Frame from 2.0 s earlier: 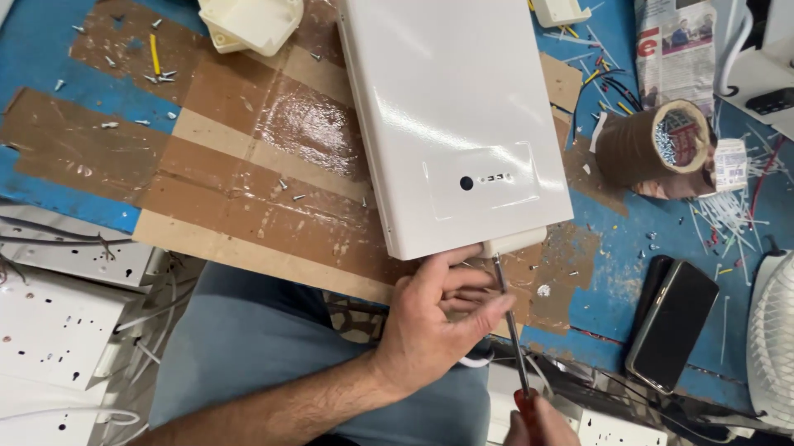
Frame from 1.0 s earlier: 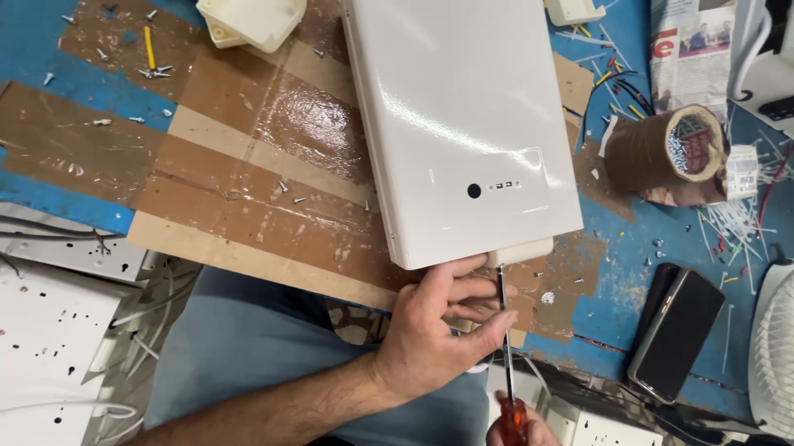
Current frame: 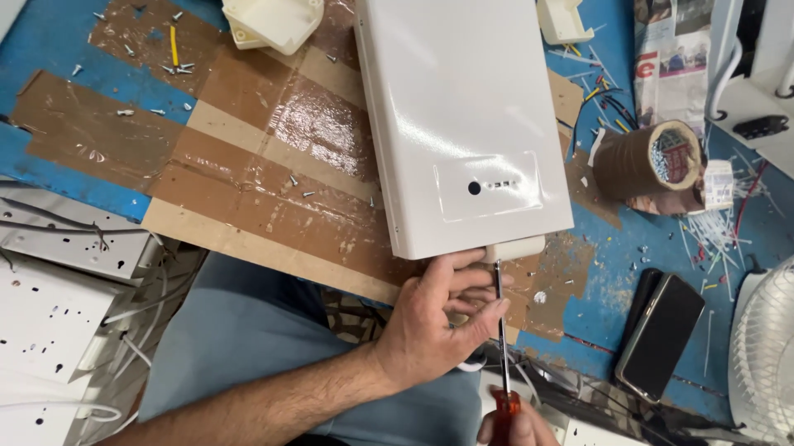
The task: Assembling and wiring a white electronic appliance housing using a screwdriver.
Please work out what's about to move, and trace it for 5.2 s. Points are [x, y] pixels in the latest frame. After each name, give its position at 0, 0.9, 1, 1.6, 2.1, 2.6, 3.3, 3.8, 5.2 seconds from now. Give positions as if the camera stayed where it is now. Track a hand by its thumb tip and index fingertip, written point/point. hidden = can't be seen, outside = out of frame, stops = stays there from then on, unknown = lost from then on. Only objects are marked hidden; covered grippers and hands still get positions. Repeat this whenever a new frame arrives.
red-handled screwdriver: [505, 368] [509, 382] [508, 384] [498, 381] [480, 390] [488, 392] [504, 400] [483, 400] [538, 283]
cream plastic terminal cover: [515, 249] [506, 266] [505, 265] [516, 267] [519, 294] [519, 282] [475, 280] stops
small metal screw: [496, 263] [504, 282] [503, 283] [497, 274] hidden hidden [596, 313] [581, 316] hidden
left hand: [498, 311]/[481, 258] [498, 317]/[486, 282] [499, 311]/[485, 281] [503, 303]/[488, 265] [510, 333]/[510, 282] [521, 342]/[517, 272] [472, 321]/[485, 286] [565, 324]/[569, 302] [454, 359]/[463, 350]
right hand: [526, 418]/[482, 400] [492, 416]/[512, 416] [491, 417]/[511, 417] [486, 427]/[499, 415] [473, 436]/[487, 419] [475, 440]/[486, 419] outside/[477, 437] outside/[461, 440] [579, 227]/[593, 215]

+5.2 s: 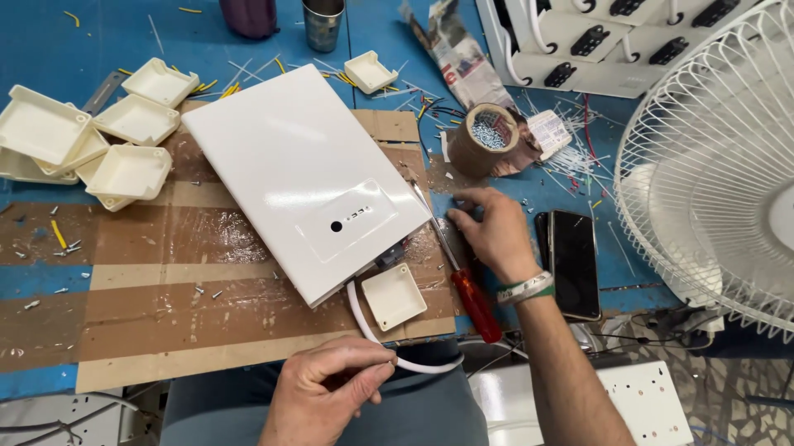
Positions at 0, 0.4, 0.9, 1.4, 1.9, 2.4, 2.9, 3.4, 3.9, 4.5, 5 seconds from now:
small metal screw: hidden hidden hidden hidden hidden [329, 360] [327, 377] [334, 375] stops
left hand: [384, 372]/[390, 360] [386, 367]/[390, 356] [381, 366]/[384, 355] [381, 369]/[385, 359] [357, 374]/[364, 365] [319, 378]/[320, 362] [313, 387]/[312, 352] [316, 388]/[322, 371] [315, 385]/[321, 369] [312, 386]/[313, 363] [314, 386]/[312, 363]
right hand: [453, 210]/[460, 195] [447, 214]/[454, 205] [464, 211]/[460, 204] [456, 213]/[459, 201] [464, 211]/[465, 214] [349, 362]/[347, 347] [346, 383]/[366, 332] [343, 388]/[341, 355] [341, 376]/[341, 362] stops

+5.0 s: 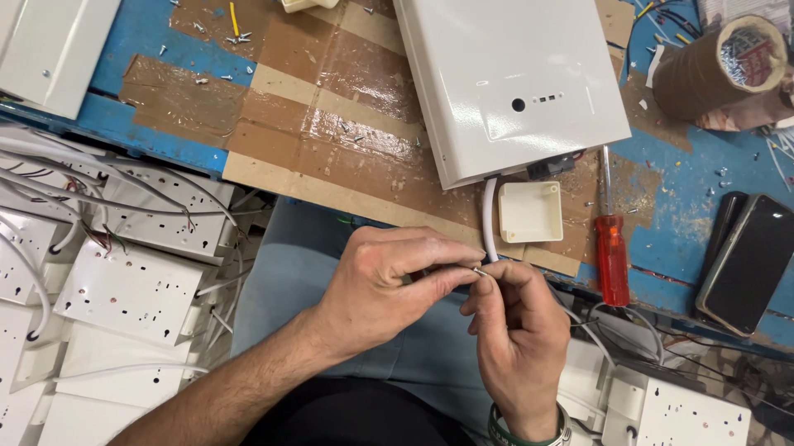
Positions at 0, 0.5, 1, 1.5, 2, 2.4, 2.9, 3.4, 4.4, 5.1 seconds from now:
small metal screw: [479, 271] [480, 275] [477, 274] [470, 275] [459, 287] [467, 309] [464, 271] [466, 299] [466, 299] [469, 291]
left hand: [466, 276]/[474, 254] [459, 281]/[473, 266] [464, 279]/[465, 269] [453, 281]/[455, 277] [444, 293]/[445, 287] [442, 319]/[447, 313] [447, 280]/[446, 277] [451, 298]/[449, 291] [456, 304]/[456, 279] [452, 293]/[438, 251]
right hand: [480, 281]/[481, 272] [478, 279]/[483, 276] [473, 289]/[472, 280] [467, 293]/[470, 285] [473, 283]/[478, 271] [470, 309]/[473, 304] [474, 304]/[471, 303] [476, 300]/[477, 286] [480, 296]/[476, 299] [481, 302]/[480, 277]

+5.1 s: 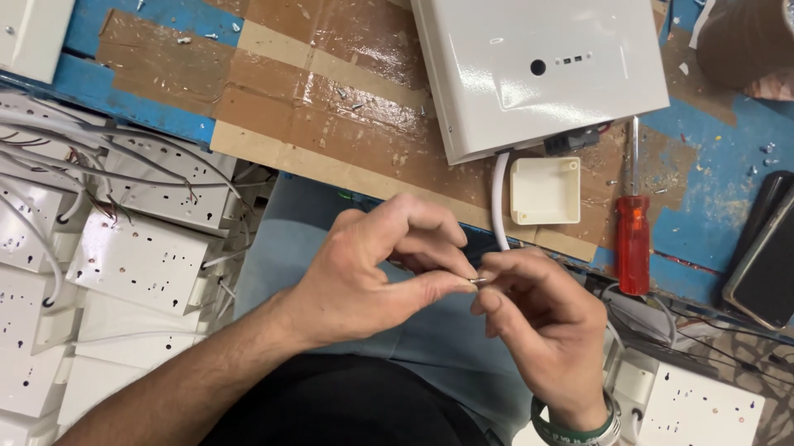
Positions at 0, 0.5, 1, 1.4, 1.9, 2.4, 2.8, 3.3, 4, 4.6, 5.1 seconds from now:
red-handled screwdriver: [633, 203] [633, 203] [633, 203] [633, 203] [633, 203] [633, 203] [633, 203] [633, 203] [633, 203] [620, 200] [671, 258]
small metal screw: [478, 280] [485, 281] [488, 273] [492, 271] [494, 266] [495, 265] [480, 286] [484, 291] [491, 297] [482, 273] [470, 222]
left hand: [459, 282]/[445, 236] [465, 282]/[456, 270] [472, 282]/[475, 242] [473, 272]/[467, 221] [470, 272]/[462, 222] [470, 272]/[470, 207] [448, 282]/[455, 226] [434, 283]/[449, 237] [477, 303]/[493, 293] [467, 267]/[484, 269] [456, 220]/[474, 226]
right hand: [490, 291]/[490, 263] [489, 288]/[486, 279] [501, 277]/[492, 269] [503, 275]/[497, 265] [500, 276]/[496, 264] [501, 274]/[500, 264] [501, 294]/[515, 288] [496, 315]/[519, 309] [484, 310]/[502, 300] [616, 230]/[660, 203] [676, 303]/[675, 271]

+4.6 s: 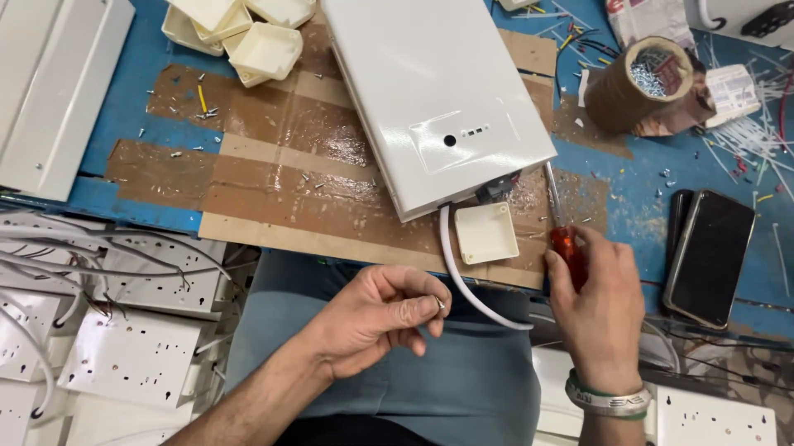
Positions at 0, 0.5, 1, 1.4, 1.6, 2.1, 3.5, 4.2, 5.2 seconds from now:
red-handled screwdriver: [562, 233] [617, 275] [499, 339] [497, 348] [507, 356] [556, 356] [558, 368] [540, 328] [550, 318]
cream plastic terminal cover: [486, 233] [486, 233] [486, 233] [486, 233] [486, 233] [488, 233] [520, 225] [513, 191] [500, 184]
small metal screw: [440, 305] [422, 264] [399, 236] [409, 241] [441, 248] [526, 238] [501, 258] hidden [486, 200]
left hand: [426, 302]/[442, 302] [409, 265]/[426, 267] [382, 233]/[403, 232] [393, 238]/[409, 238] [415, 242]/[432, 232] [477, 269]/[471, 258] [507, 233]/[493, 214] [497, 192]/[501, 189] [480, 205]/[478, 188]
right hand: [550, 256]/[578, 229] [614, 309]/[608, 283] [512, 378]/[525, 337] [514, 386]/[523, 350] [528, 397]/[523, 364] [579, 403]/[572, 374] [574, 410]/[590, 380] [551, 369]/[556, 335] [564, 355]/[557, 326]

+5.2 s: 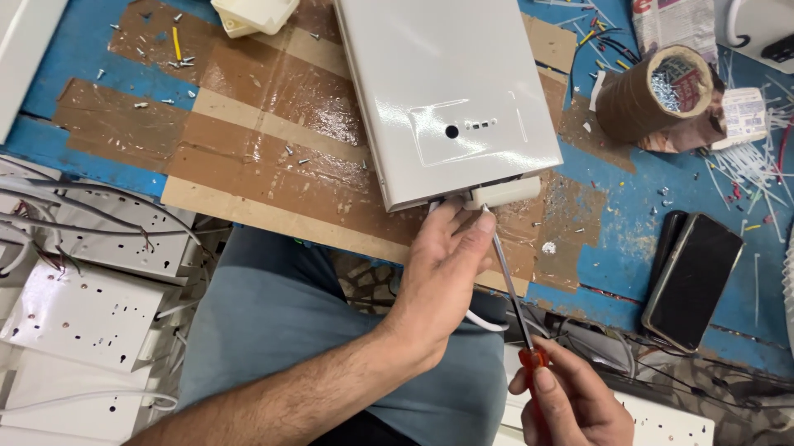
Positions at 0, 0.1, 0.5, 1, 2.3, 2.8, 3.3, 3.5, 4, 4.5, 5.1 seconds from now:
red-handled screwdriver: [525, 330] [521, 326] [520, 327] [530, 327] [527, 337] [529, 335] [539, 338] [530, 337] stops
left hand: [485, 220]/[481, 196] [484, 222]/[481, 198] [498, 248]/[515, 247] [510, 251]/[533, 264] [486, 23]/[444, 2] unknown
right hand: [540, 377]/[536, 345] [539, 374]/[533, 342] [534, 377]/[530, 357] [527, 388]/[541, 353] [521, 378]/[535, 370] [536, 385]/[552, 368] [546, 391]/[560, 377] [550, 374]/[547, 370] [553, 378]/[528, 380] [535, 385]/[533, 373] [540, 375]/[530, 366]

